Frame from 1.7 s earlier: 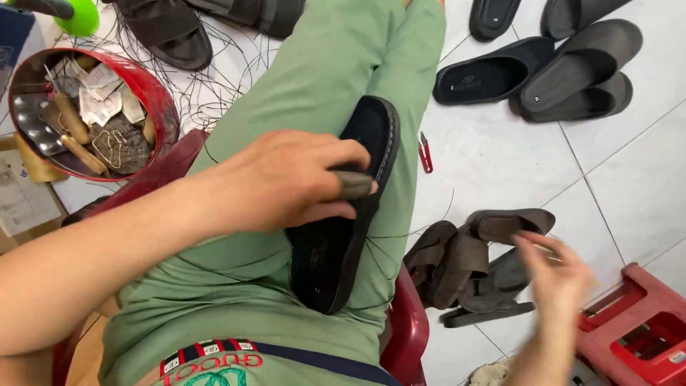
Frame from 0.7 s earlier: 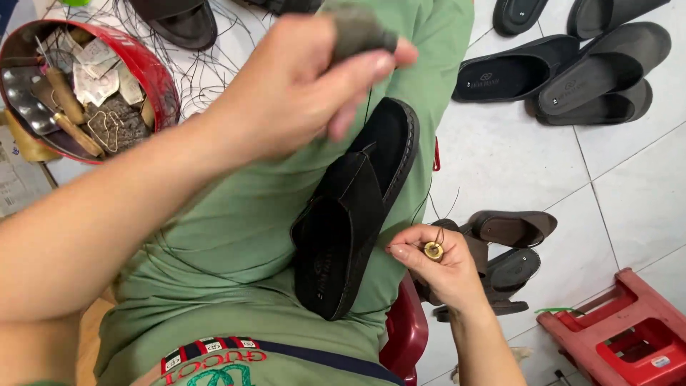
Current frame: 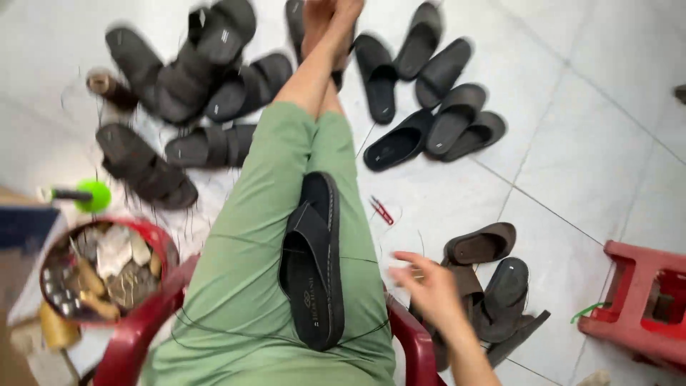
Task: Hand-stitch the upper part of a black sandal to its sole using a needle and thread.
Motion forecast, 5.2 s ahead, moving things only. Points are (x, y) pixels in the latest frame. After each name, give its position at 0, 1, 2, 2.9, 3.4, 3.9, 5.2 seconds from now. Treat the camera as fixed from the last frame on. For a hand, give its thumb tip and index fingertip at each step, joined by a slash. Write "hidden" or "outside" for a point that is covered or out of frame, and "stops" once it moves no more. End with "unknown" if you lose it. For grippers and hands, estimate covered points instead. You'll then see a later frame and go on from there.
black thong sandal: (313, 261) (302, 225) (303, 231) (302, 217) (316, 223) (320, 233) (317, 235)
wooden-handled stitching awl: (416, 274) (321, 298) (305, 281) (306, 271) (330, 275) (347, 269) (337, 247)
left hand: (175, 52)/(162, 47) (357, 66)/(344, 40) (322, 7)/outside outside outside (342, 274)/(356, 248) (300, 234)/(292, 227)
right hand: (392, 271)/(394, 253) (309, 288)/(343, 244) (297, 283)/(323, 234) (297, 271)/(318, 223) (303, 280)/(324, 230) (321, 270)/(339, 242) (350, 257)/(336, 246)

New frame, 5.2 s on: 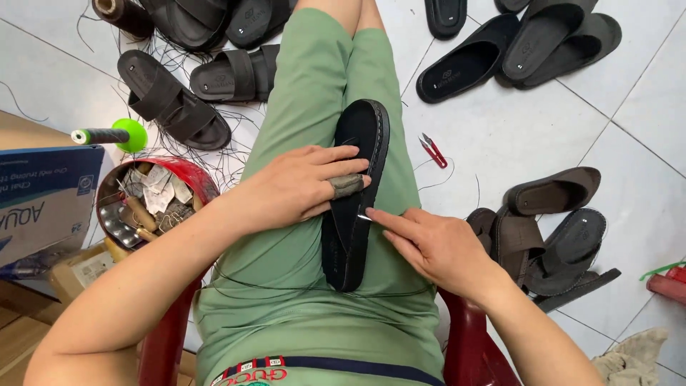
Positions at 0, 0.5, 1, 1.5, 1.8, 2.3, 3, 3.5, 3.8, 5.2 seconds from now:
black thong sandal: (352, 198) (354, 198) (356, 202) (351, 202) (350, 201) (352, 204) (353, 199) (357, 200) (351, 202) (344, 170)
wooden-handled stitching awl: (375, 221) (375, 221) (378, 226) (378, 225) (379, 226) (377, 224) (438, 252) (411, 237) (648, 244) (368, 205)
black stitching thread: (289, 287) (289, 287) (289, 287) (270, 230) (256, 222) (258, 227) (394, 218) (380, 250) (414, 217) (258, 273)
left hand: (330, 202)/(321, 194) (336, 203)/(328, 196) (352, 201)/(336, 198) (311, 225)/(316, 218) (333, 221)/(337, 210) (336, 228)/(337, 214) (376, 246)/(366, 248) (367, 284)/(350, 285) (309, 222)/(310, 213) (314, 185)/(346, 151)
right hand: (390, 235)/(374, 218) (391, 233)/(376, 218) (379, 234)/(379, 227) (371, 232)/(370, 214) (373, 235)/(368, 207) (375, 237)/(366, 207) (430, 244)/(395, 225) (402, 243)/(401, 243) (668, 194)/outside (387, 217)/(365, 197)

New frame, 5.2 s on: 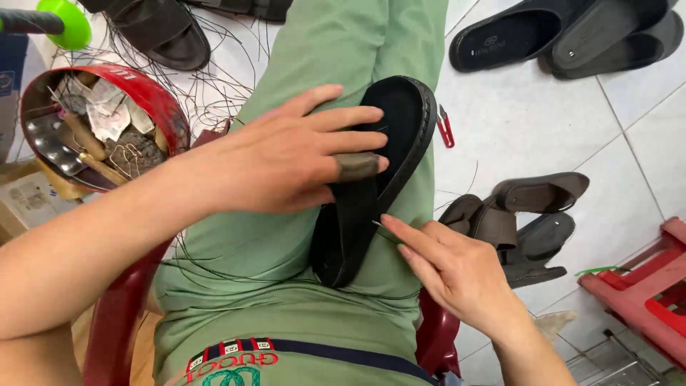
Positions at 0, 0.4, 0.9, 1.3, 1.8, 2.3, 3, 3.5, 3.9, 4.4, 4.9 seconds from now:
black thong sandal: (370, 184) (369, 188) (368, 186) (367, 189) (371, 204) (369, 206) (371, 210) (381, 220) (379, 218) (380, 223) (373, 221)
wooden-handled stitching awl: (388, 229) (404, 241) (409, 235) (403, 236) (406, 240) (408, 242) (462, 258) (435, 258) (453, 267) (571, 244) (487, 235)
black stitching thread: (241, 274) (241, 274) (241, 274) (241, 274) (241, 274) (249, 189) (407, 225) (393, 248) (400, 257) (443, 255) (417, 233)
left hand: (328, 193)/(380, 163) (373, 210)/(369, 185) (389, 192)/(387, 183) (338, 226)/(326, 185) (326, 252)/(304, 259) (345, 227)/(355, 222) (312, 220)/(323, 194) (396, 258)/(371, 263) (396, 269)/(395, 260) (359, 304)/(331, 301) (357, 301)/(325, 297)
right hand: (407, 249)/(387, 220) (406, 253)/(395, 222) (395, 238)/(401, 234) (390, 242)/(395, 234) (395, 244)/(398, 229) (394, 246)/(399, 215) (461, 253)/(437, 222) (403, 266)/(393, 251) (418, 274)/(411, 269) (521, 249)/(527, 246) (470, 236)/(476, 250)

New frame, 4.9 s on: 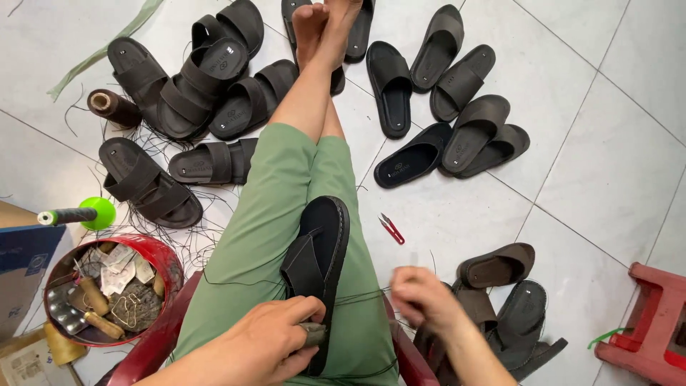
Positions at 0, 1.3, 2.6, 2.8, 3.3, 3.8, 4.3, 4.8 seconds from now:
wooden-handled stitching awl: (413, 283) (364, 285) (342, 299) (342, 301) (347, 303) (343, 302) (402, 318) (388, 310)
black stitching thread: (362, 295) (268, 226) (262, 223) (262, 223) (241, 272) (219, 323) (353, 298) (352, 316)
left hand: (315, 350)/(289, 349) (249, 182)/(263, 174) (306, 282)/(331, 268) (318, 277)/(333, 271) (281, 337)/(285, 334) (306, 310)/(314, 310) (319, 309)/(317, 276) (339, 308)/(321, 316)
right hand: (401, 287)/(410, 298) (335, 293)/(342, 300) (354, 312)/(338, 291) (344, 313)/(338, 291) (345, 314)/(338, 290) (347, 316)/(336, 290) (397, 311)/(369, 289) (359, 324)/(363, 326)

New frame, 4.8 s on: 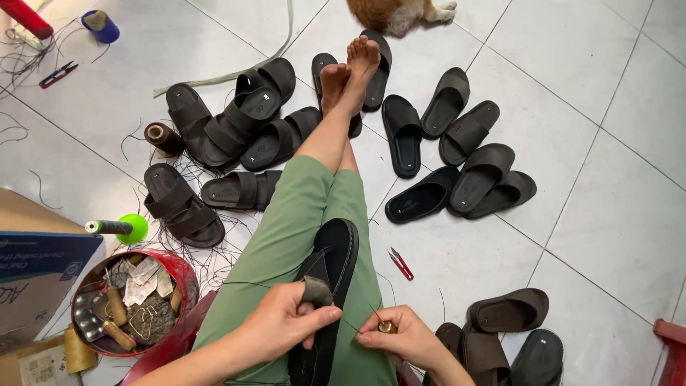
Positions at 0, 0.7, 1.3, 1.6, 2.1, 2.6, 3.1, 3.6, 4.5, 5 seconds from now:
black thong sandal: (324, 298) (326, 294) (328, 295) (328, 295) (328, 295) (332, 296) (327, 303) (326, 298) (322, 297) (327, 282)
wooden-handled stitching awl: (386, 326) (380, 326) (389, 299) (369, 310) (346, 298) (342, 303) (352, 311) (356, 312) (374, 318) (383, 322)
black stitching thread: (352, 325) (351, 343) (349, 299) (265, 253) (249, 255) (249, 255) (249, 255) (225, 316) (351, 307) (349, 327)
left hand: (340, 314)/(323, 321) (340, 369)/(315, 360) (275, 348)/(256, 357) (213, 221)/(224, 216) (259, 283)/(251, 226) (310, 333)/(332, 256) (292, 326)/(280, 297) (308, 313)/(312, 313) (273, 289)/(263, 296) (346, 340)/(345, 331)
right hand: (359, 337)/(363, 341) (369, 334)/(371, 331) (369, 313)/(369, 298) (351, 320)/(343, 323) (357, 310)/(342, 288) (351, 314)/(337, 294) (344, 317)/(348, 306) (347, 317)/(349, 293) unknown

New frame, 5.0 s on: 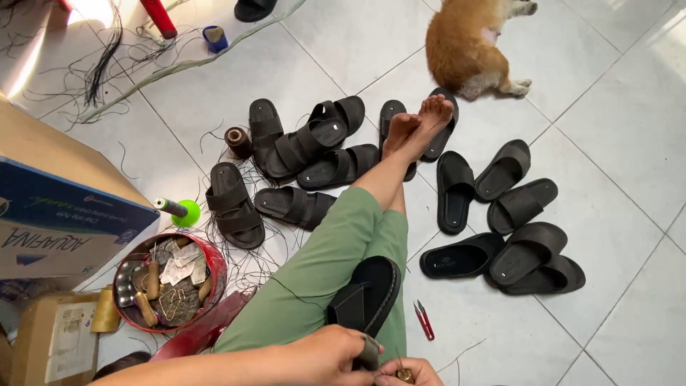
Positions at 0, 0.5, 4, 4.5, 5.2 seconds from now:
black thong sandal: (359, 316) (355, 319) outside (356, 323) outside
wooden-handled stitching awl: (404, 374) hidden hidden hidden outside
black stitching thread: (375, 369) (436, 361) hidden hidden (279, 327)
left hand: (376, 381)/(374, 372) (334, 376)/(315, 359) outside outside (197, 150)/(189, 147)
right hand: (377, 379)/(377, 378) (591, 379)/outside unknown

